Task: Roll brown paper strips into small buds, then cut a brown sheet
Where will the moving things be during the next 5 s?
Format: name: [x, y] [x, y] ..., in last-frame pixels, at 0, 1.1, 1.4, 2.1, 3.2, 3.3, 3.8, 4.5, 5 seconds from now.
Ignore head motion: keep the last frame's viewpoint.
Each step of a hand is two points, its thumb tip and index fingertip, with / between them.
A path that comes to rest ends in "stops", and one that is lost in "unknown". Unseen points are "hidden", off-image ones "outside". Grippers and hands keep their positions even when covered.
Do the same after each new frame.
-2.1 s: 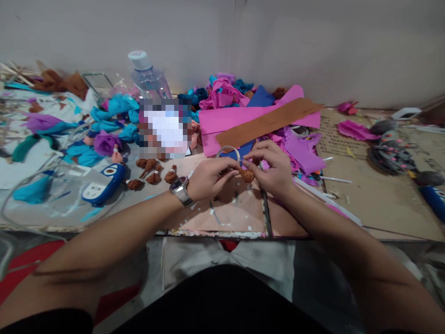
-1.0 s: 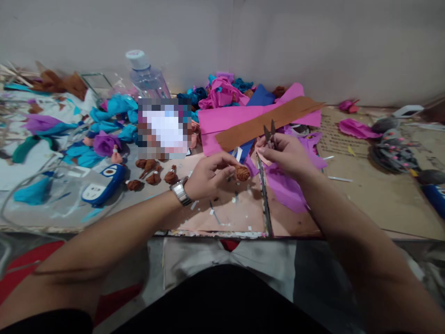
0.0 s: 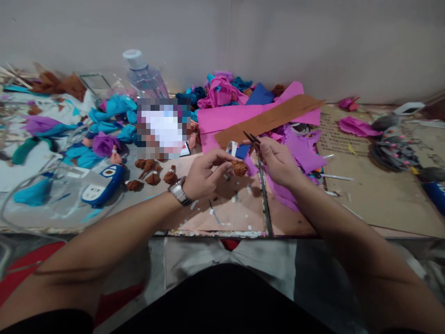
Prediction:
brown paper bud: [240, 168] [242, 172] [242, 173] [244, 177] [222, 141] [223, 141] [225, 143] [223, 141] [217, 136]
thin roll of white tape: [233, 151] [231, 152] [232, 153] [233, 154] [221, 164] [221, 164] [222, 165] [222, 162] [228, 159]
small dark thread snips: [255, 143] [242, 155] [242, 155] [248, 149] [235, 166] [234, 166] [235, 168] [234, 163] [257, 150]
left hand: [234, 165]/[235, 161] [236, 169]/[237, 163] [236, 169]/[237, 164] [236, 172]/[240, 167] [220, 144]/[219, 142] [221, 144]/[219, 143] [223, 147]/[220, 144] [223, 146]/[220, 144] [223, 146]/[223, 150]
right hand: [260, 143]/[244, 147] [248, 159]/[238, 157] [248, 159]/[239, 158] [252, 154]/[242, 150] [239, 175]/[230, 169] [238, 175]/[230, 169] [241, 177]/[225, 166] [237, 170]/[226, 164] [242, 156]/[241, 141]

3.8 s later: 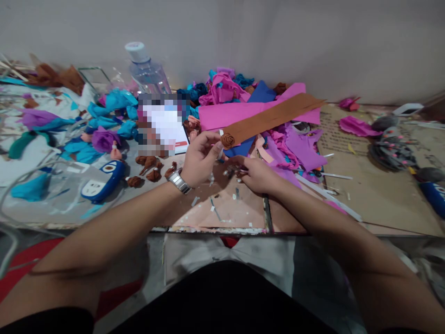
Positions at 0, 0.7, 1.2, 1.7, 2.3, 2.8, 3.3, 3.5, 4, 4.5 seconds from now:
brown paper bud: [227, 140] [225, 138] [220, 133] [227, 138] [242, 155] [244, 155] [247, 156] [245, 158] [252, 150] [241, 148]
thin roll of white tape: [225, 162] [224, 159] [230, 156] [232, 162] [226, 153] [224, 157] [220, 155] [222, 155] [223, 160] [221, 155]
small dark thread snips: [236, 166] [235, 160] [259, 148] [254, 155] [255, 156] [255, 158] [256, 160] [256, 162] [269, 141] [263, 144]
left hand: [226, 144]/[223, 141] [226, 143]/[222, 141] [226, 142]/[225, 147] [231, 148]/[229, 153] [236, 161]/[235, 160] [235, 160]/[234, 160] [241, 162]/[237, 170] [241, 166]/[238, 171] [235, 153]/[231, 155] [240, 157]/[236, 161]
right hand: [242, 174]/[226, 164] [238, 168]/[227, 162] [244, 153]/[243, 139] [242, 156]/[241, 148] [235, 164]/[240, 152] [238, 162]/[238, 150] [240, 163]/[237, 151] [240, 166]/[236, 154] [245, 154]/[249, 140] [240, 161]/[245, 142]

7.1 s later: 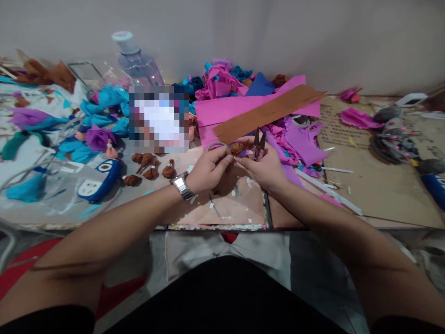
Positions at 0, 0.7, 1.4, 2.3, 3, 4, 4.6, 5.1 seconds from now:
small dark thread snips: [259, 145] [258, 144] [256, 148] [255, 151] [256, 150] [255, 149] [255, 150] [251, 150]
left hand: [235, 156]/[231, 166] [235, 158]/[232, 165] [236, 159]/[233, 168] [237, 160]/[235, 168] [236, 157]/[234, 158] [237, 157]/[231, 151] [239, 162]/[234, 149] [238, 159]/[236, 149]
right hand: [233, 157]/[239, 142] [234, 155]/[239, 141] [235, 157]/[238, 142] [235, 155]/[236, 142] [236, 155]/[237, 139] [235, 157]/[235, 153] [233, 156]/[236, 154] [234, 159]/[234, 157]

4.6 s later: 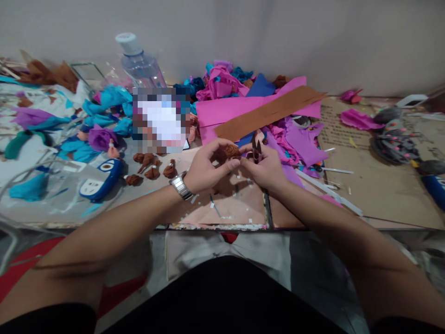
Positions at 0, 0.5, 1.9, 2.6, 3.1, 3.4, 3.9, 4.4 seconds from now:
brown paper bud: [230, 151] [230, 151] [225, 143] [241, 160] [243, 162] [245, 159] [204, 153] [145, 159]
thin roll of white tape: hidden hidden [222, 160] [218, 152] stops
left hand: [240, 162]/[235, 149] [239, 159]/[237, 149] [231, 151]/[231, 141] [235, 162]/[241, 150] [241, 166]/[241, 150] [240, 167]/[240, 150] [247, 199]/[241, 199] [246, 205]/[238, 203]
right hand: [234, 157]/[237, 154] [235, 159]/[235, 157] [259, 151]/[254, 149] [248, 166]/[242, 149] [238, 174]/[236, 159] [239, 172]/[238, 156] [206, 161]/[197, 151] [160, 170]/[147, 169]

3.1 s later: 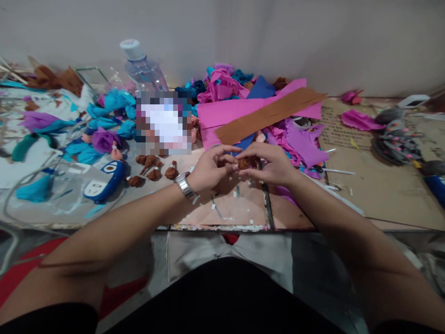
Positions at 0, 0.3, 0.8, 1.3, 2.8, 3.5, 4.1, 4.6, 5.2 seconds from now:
brown paper bud: [244, 163] [246, 161] [204, 154] [147, 161] [160, 171] stops
long brown paper strip: [269, 114] [269, 114] [269, 114] [269, 114] [261, 129] [259, 145] [260, 151] [245, 161] [244, 162]
left hand: [242, 168]/[241, 152] [241, 168]/[241, 152] [248, 200]/[242, 200] [247, 206]/[240, 204] [234, 150]/[237, 154] [239, 183]/[250, 174] [234, 193]/[254, 183] [246, 189]/[246, 184] [245, 183]/[245, 183]
right hand: [239, 175]/[237, 160] [240, 173]/[239, 158] [207, 162]/[198, 153] [162, 172]/[150, 171] [241, 172]/[234, 174] [265, 133]/[270, 127] [274, 131]/[275, 132] [263, 139]/[262, 134] [242, 158]/[242, 154]

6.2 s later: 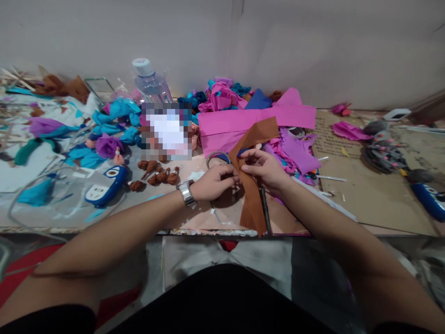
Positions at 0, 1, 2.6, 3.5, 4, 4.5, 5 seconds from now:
long brown paper strip: [243, 172] [241, 169] [245, 170] [250, 176] [252, 175] [254, 169] [242, 178]
left hand: [241, 181]/[240, 183] [230, 157]/[223, 152] unknown
right hand: [240, 168]/[242, 158] [245, 169]/[240, 159] [255, 157]/[259, 147] [247, 161]/[259, 133] [263, 155]/[256, 144] [258, 149]/[265, 135] [245, 169]/[239, 158]

